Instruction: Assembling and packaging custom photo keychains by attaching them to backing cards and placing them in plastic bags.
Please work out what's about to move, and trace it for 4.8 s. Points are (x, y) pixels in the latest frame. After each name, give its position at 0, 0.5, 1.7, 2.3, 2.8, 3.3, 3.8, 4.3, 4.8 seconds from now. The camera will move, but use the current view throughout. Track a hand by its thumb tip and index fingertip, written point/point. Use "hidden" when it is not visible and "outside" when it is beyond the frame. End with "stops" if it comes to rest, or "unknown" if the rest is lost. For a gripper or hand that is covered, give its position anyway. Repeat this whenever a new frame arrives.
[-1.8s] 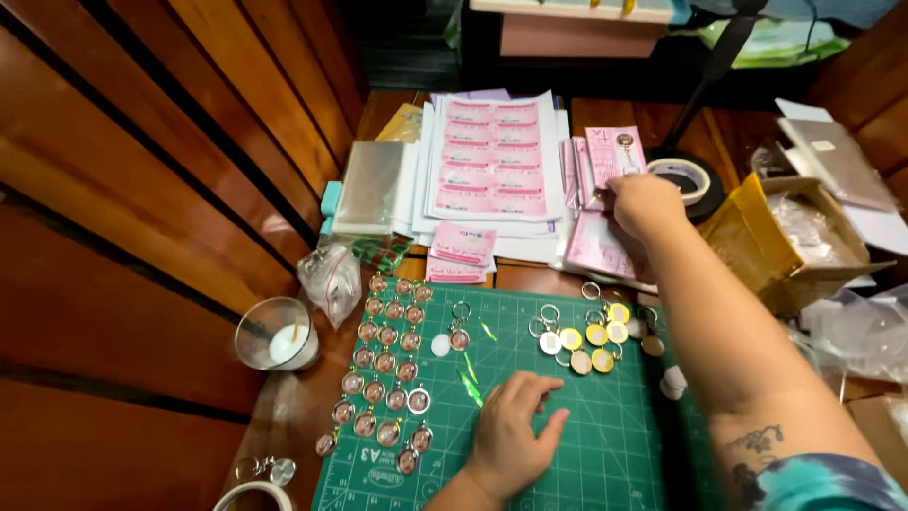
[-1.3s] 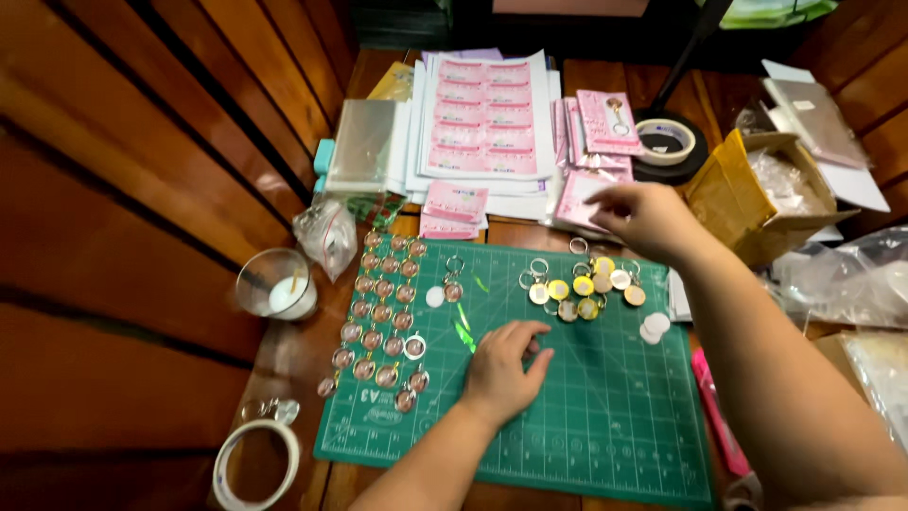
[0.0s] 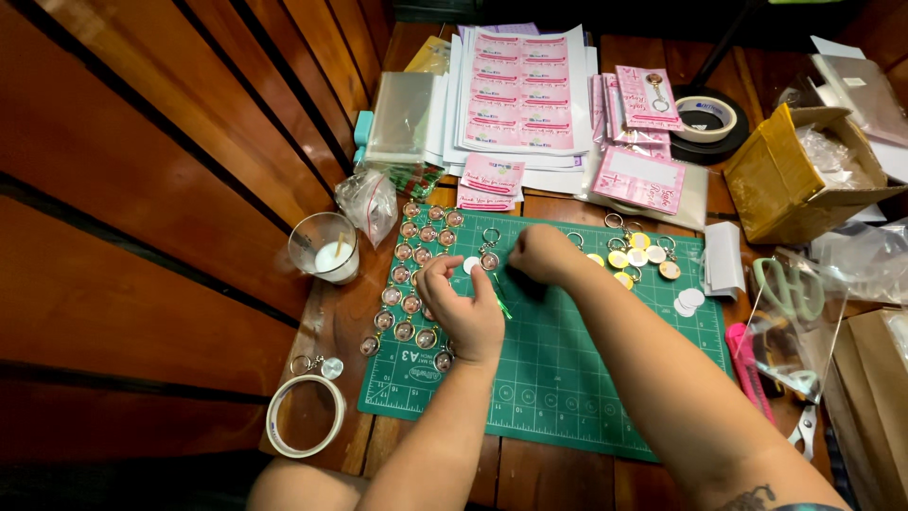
green twist tie: hidden (550, 291) (598, 295) (592, 295) (591, 299) (614, 292) stops
left hand: (472, 266)/(461, 264) (537, 269)/(543, 269) (601, 283)/(600, 285) (591, 293)/(599, 289) (595, 291)/(597, 294) (578, 275)/(575, 275) (579, 263)/(574, 253) (573, 261)/(578, 252) (568, 265)/(575, 253)
right hand: (515, 256)/(520, 262) (561, 288)/(559, 276) (596, 298)/(601, 293) (597, 299)/(599, 300) (594, 305)/(601, 298) (620, 295)/(622, 293) (624, 295)/(625, 292) stops

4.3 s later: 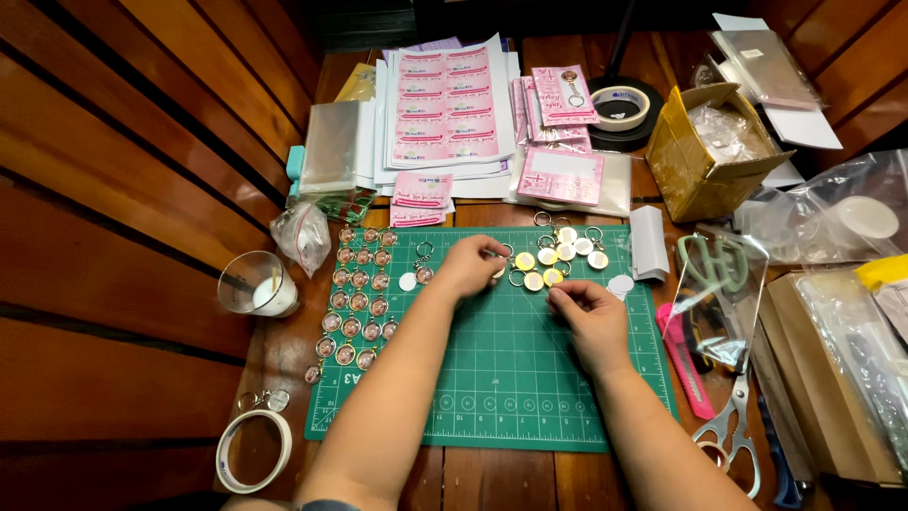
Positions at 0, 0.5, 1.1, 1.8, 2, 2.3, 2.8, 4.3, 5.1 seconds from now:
round photo keychain: (497, 270) (502, 281) (512, 276) (489, 260) (489, 260) (497, 262) (510, 283) (523, 291) (519, 294)
left hand: (504, 264)/(509, 254) (499, 269)/(505, 256) (506, 270)/(502, 246) (494, 249)/(496, 228) (481, 243)/(475, 216) (497, 250)/(492, 222) (521, 277)/(517, 249) (517, 283)/(515, 286) (506, 276)/(513, 269)
right hand: (554, 290)/(556, 284) (552, 291)/(555, 284) (550, 292)/(553, 286) (551, 291)/(553, 283) (550, 292)/(552, 283) (549, 293)/(552, 284) (548, 295)/(551, 288) (527, 289)/(528, 288) (529, 295)/(526, 291)

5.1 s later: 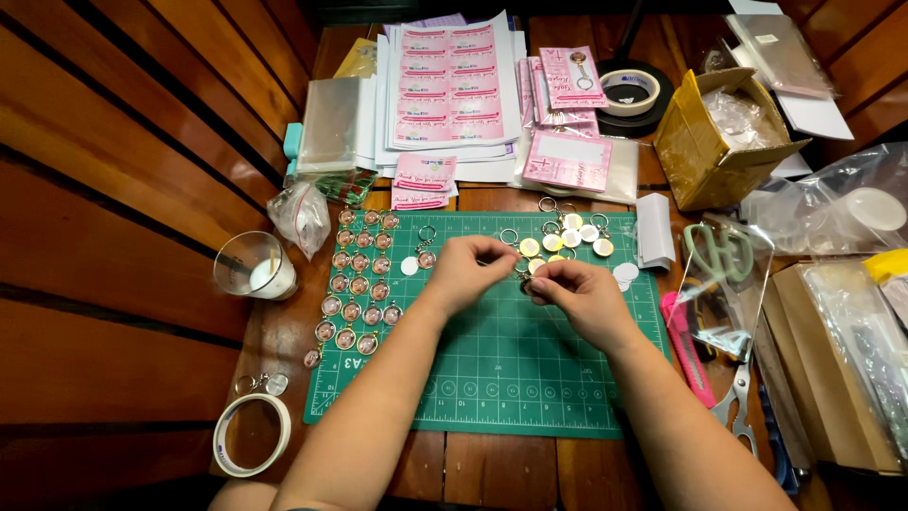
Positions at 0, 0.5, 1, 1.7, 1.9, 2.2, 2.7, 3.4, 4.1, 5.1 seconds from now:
round photo keychain: (525, 281) (528, 280) (526, 280) (522, 278) (522, 280) (516, 285) (516, 280) (524, 273) (522, 288) (540, 303)
left hand: (512, 263)/(518, 256) (525, 268)/(528, 252) (515, 271)/(515, 269) (504, 265)/(509, 267) (514, 284)/(511, 277) (505, 272)/(502, 270) (500, 251)/(509, 239) (513, 258)/(512, 241) (520, 264)/(517, 248) (538, 281)/(547, 241)
right hand: (534, 282)/(532, 278) (535, 276)/(534, 272) (534, 276)/(535, 274) (535, 275)/(532, 273) (533, 277)/(532, 275) (525, 284)/(525, 281) (525, 282)/(524, 279) (526, 269)/(527, 261) (532, 266)/(536, 259) (545, 270)/(542, 269)

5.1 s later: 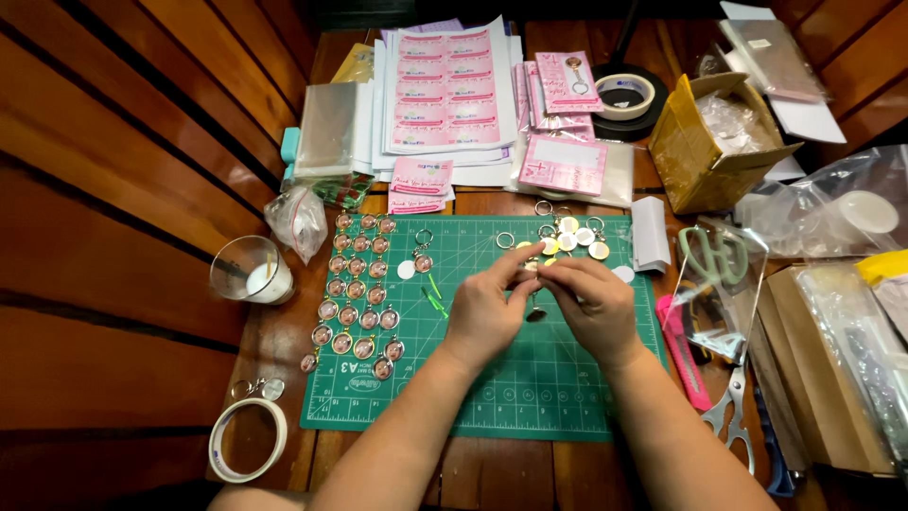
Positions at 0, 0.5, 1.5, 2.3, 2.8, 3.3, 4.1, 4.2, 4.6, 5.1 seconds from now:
round photo keychain: (535, 307) (551, 297) (584, 278) (584, 283) (586, 279) (590, 284) (580, 298) (579, 298) (582, 304) (584, 304)
pink backing card: (563, 163) (563, 163) (563, 163) (568, 162) (574, 160) (592, 203) (602, 273) stops
left hand: (533, 284)/(542, 245) (571, 279)/(608, 235) (576, 166)/(579, 133) (563, 148)/(558, 148) (564, 150)/(563, 146) (572, 189)/(576, 182) (571, 274)/(586, 268) (568, 273)/(584, 270) (573, 277)/(587, 275) (574, 278)/(588, 275)
right hand: (540, 274)/(537, 273) (575, 273)/(571, 266) (594, 278)/(599, 268) (595, 273)/(599, 265) (598, 274)/(602, 264) (610, 274)/(614, 267) (583, 272)/(595, 270) (585, 273)/(595, 272) stops

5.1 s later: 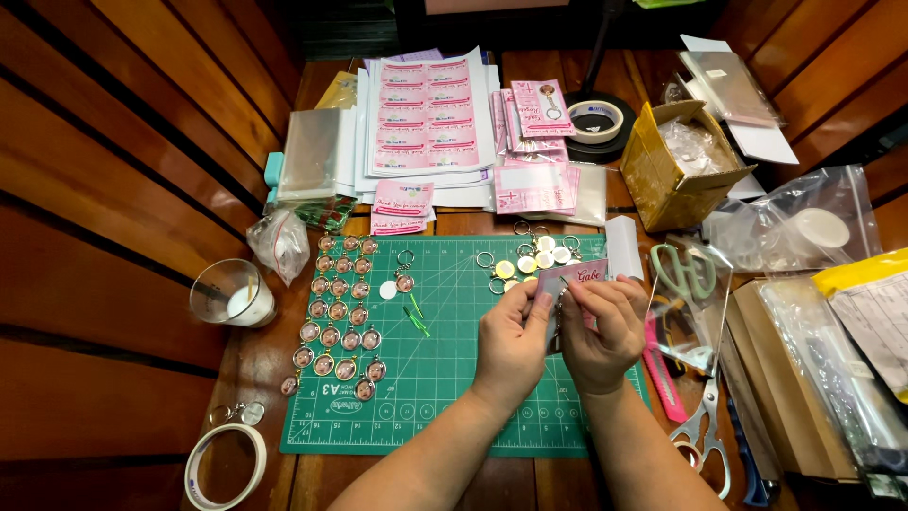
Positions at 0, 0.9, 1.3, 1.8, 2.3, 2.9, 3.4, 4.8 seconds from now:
round photo keychain: (556, 318) (555, 316) (543, 311) (538, 316) (527, 316) (529, 307) (524, 311) hidden
pink backing card: (572, 288) (571, 289) (557, 298) (557, 303) (548, 304) (548, 300) (548, 302) (545, 294)
left hand: (547, 293)/(560, 290) (546, 290)/(559, 289) (537, 284)/(548, 281) (537, 270)/(539, 258) (536, 267)/(533, 256) (540, 280)/(534, 270) (531, 274)/(531, 268) (527, 265)/(518, 266)
right hand: (563, 289)/(570, 288) (558, 287)/(565, 283) (555, 280)/(565, 271) (543, 276)/(548, 256) (549, 274)/(548, 250) (546, 286)/(542, 257) (550, 273)/(539, 259) (528, 283)/(542, 272)

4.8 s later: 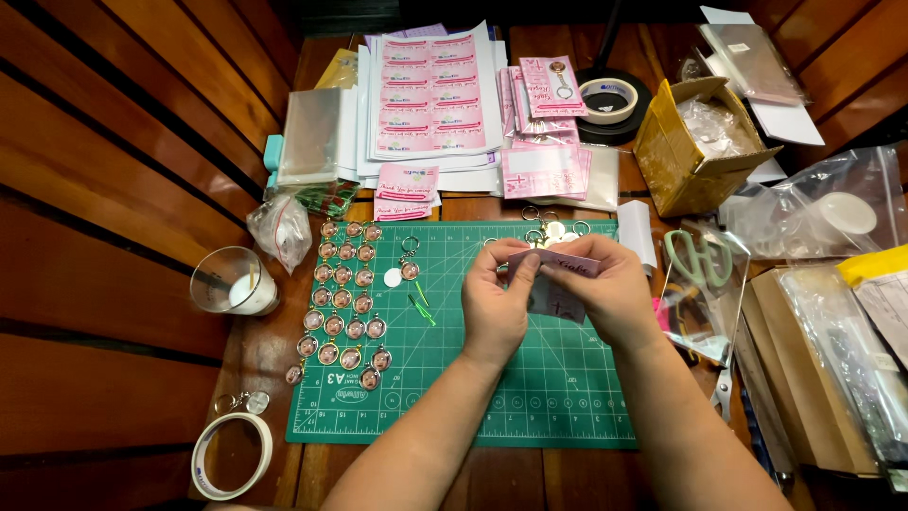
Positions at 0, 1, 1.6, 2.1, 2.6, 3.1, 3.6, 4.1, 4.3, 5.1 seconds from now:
round photo keychain: hidden (528, 309) (526, 309) (525, 308) (507, 282) (506, 282) (499, 283) (499, 282) (495, 283) (489, 294)
pink backing card: (556, 284) (554, 292) (562, 280) (553, 287) (520, 250) (510, 255) (502, 257) (500, 258) (500, 258) (506, 267)
left hand: (538, 255)/(528, 255) (539, 291)/(541, 270) (540, 256)/(537, 260) (544, 264)/(540, 264) (492, 232)/(494, 243) (481, 236)/(484, 243) (468, 239)/(471, 244) (472, 236)/(473, 242) (472, 233)/(472, 242) (478, 235)/(476, 230)
right hand: (538, 273)/(553, 262) (543, 287)/(560, 260) (549, 263)/(578, 250) (552, 265)/(576, 233) (517, 289)/(532, 281) (511, 289)/(524, 282) (520, 290)/(530, 278) (499, 296)/(509, 279) (534, 277)/(577, 249) (491, 298)/(502, 276)

